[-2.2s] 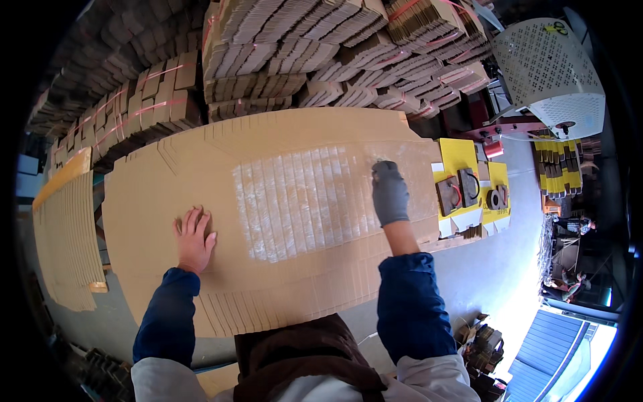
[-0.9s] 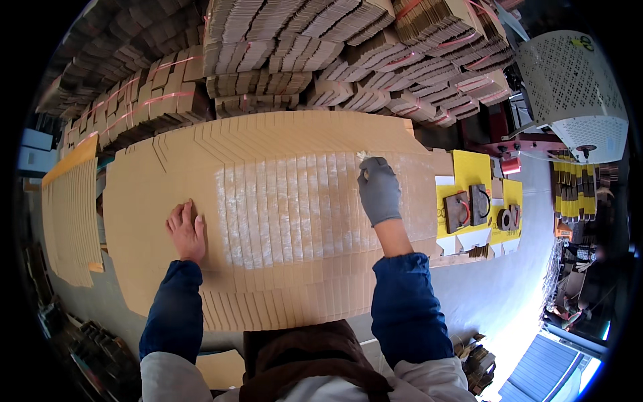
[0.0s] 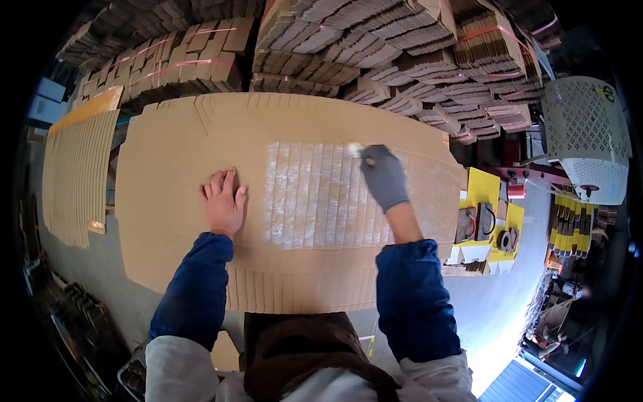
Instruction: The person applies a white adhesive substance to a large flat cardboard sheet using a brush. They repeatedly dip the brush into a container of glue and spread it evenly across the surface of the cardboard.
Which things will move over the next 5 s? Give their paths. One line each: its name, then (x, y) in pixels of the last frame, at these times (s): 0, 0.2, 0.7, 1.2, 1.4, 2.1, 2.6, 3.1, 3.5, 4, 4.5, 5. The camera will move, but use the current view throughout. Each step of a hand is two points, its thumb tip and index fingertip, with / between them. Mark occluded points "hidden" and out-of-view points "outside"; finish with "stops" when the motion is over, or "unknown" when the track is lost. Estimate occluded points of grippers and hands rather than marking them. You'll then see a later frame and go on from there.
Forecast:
wooden-handled glue brush: (361, 154) (331, 149) (306, 142) (287, 146) (368, 161) (392, 207) (381, 190) (379, 208) (388, 228) (397, 234) (362, 229) (375, 203)
right hand: (364, 162)/(364, 157) (335, 153)/(335, 148) (308, 141)/(306, 139) (291, 145)/(294, 145) (369, 165)/(368, 163) (383, 222)/(385, 217) (383, 194)/(385, 191) (381, 214)/(383, 210) (387, 239)/(390, 236) (392, 253)/(393, 245) (360, 248)/(361, 242) (378, 203)/(380, 202)

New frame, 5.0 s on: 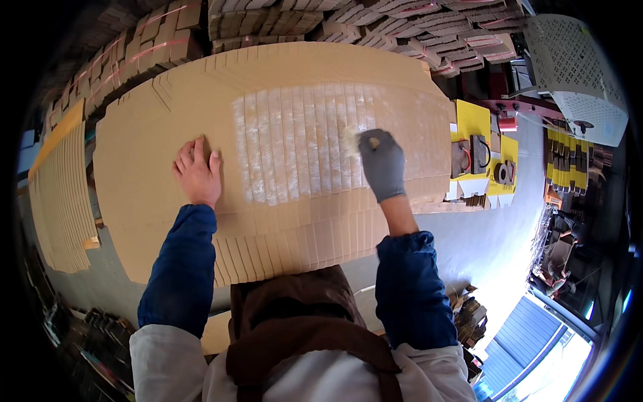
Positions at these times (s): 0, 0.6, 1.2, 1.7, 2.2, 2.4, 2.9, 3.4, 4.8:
wooden-handled glue brush: (359, 140) (351, 116) (298, 179) (295, 148) (438, 173) (447, 189) (439, 190) (384, 152) (403, 183)
left hand: (213, 154)/(200, 138) (213, 154)/(199, 138) (216, 154)/(202, 139) (215, 151)/(200, 137) (210, 149)/(198, 135) (252, 172)/(249, 152) (360, 226)/(375, 208) stops
right hand: (362, 139)/(363, 138) (352, 117)/(353, 115) (300, 191)/(302, 184) (297, 147)/(300, 142) (451, 181)/(449, 175) (454, 198)/(453, 192) (443, 202)/(445, 195) (393, 155)/(394, 151) (402, 201)/(399, 192)

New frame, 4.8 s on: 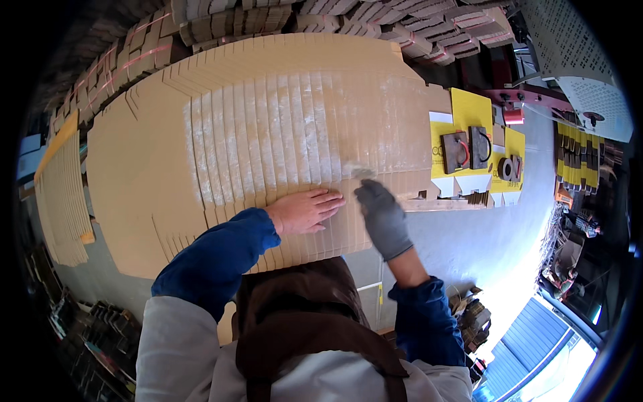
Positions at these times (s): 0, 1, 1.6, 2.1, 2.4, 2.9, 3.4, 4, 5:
wooden-handled glue brush: (363, 178) (337, 102) (364, 135) (395, 156) (399, 145) (395, 146) (398, 166) (436, 130) (420, 112)
right hand: (363, 199)/(357, 188) (334, 125)/(329, 116) (379, 152)/(374, 141) (399, 182)/(396, 171) (400, 160)/(403, 153) (391, 152)/(393, 148) (408, 190)/(401, 180) (433, 144)/(431, 138) (424, 112)/(423, 112)

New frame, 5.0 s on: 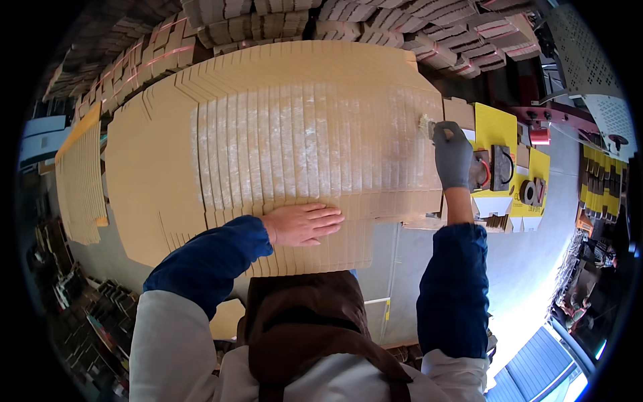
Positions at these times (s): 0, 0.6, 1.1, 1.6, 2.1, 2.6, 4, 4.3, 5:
wooden-handled glue brush: (432, 129) (316, 137) (297, 97) (382, 140) (459, 213) (340, 201) (476, 217) (424, 265) (370, 266)
right hand: (436, 129)/(436, 129) (322, 129)/(327, 129) (304, 89)/(310, 89) (373, 132)/(378, 137) (462, 216)/(464, 210) (348, 227)/(344, 217) (467, 233)/(471, 228) (425, 278)/(426, 274) (374, 277)/(374, 273)

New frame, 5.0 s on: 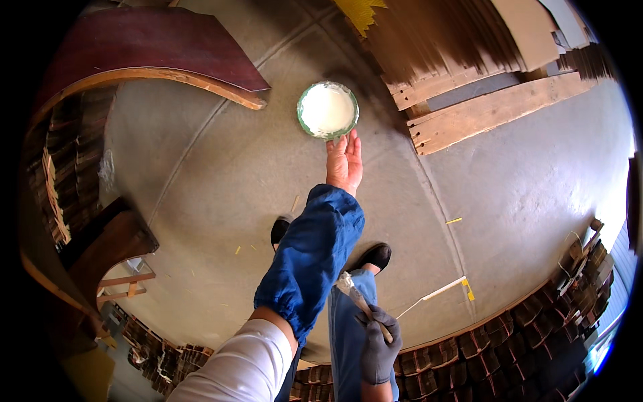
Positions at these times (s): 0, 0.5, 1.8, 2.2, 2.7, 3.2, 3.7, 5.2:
wooden-handled glue brush: (359, 298) (396, 292) outside (100, 395) (80, 362) (88, 368) (78, 344) (43, 268)
green bowl of white glue: (328, 110) (326, 111) outside (139, 396) (87, 350) (47, 285) (46, 261) (43, 270)
left hand: (343, 135)/(333, 128) (341, 137)/(328, 124) outside/(187, 400) (153, 395)/(149, 384) (97, 351)/(95, 342) (54, 287)/(54, 281) (52, 263)/(53, 256) (69, 306)/(69, 306)
right hand: (375, 324)/(377, 312) (407, 317)/(409, 307) unknown

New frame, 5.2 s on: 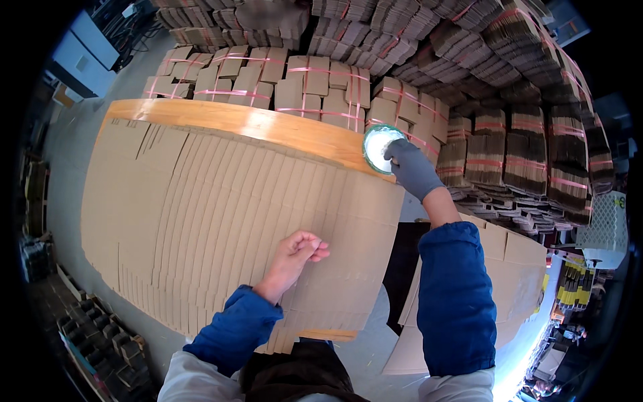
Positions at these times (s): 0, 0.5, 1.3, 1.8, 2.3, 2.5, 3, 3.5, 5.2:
wooden-handled glue brush: (390, 153) (407, 148) (407, 151) (410, 153) (404, 157) (412, 155) (363, 251) (328, 258) (338, 270)
left hand: (315, 240)/(319, 243) (250, 254)/(256, 260) (250, 261)/(253, 263) (243, 262)/(246, 264) (243, 263)/(246, 261) (246, 261)/(249, 246) (230, 262)/(229, 235) (230, 258)/(232, 233) (233, 253)/(236, 230)
right hand: (393, 165)/(386, 160) (427, 152)/(424, 149) (421, 156)/(419, 153) (426, 168)/(420, 167) (425, 166)/(418, 165) (431, 168)/(427, 170) (393, 253)/(384, 253) (355, 259)/(352, 257) (338, 266)/(339, 266)

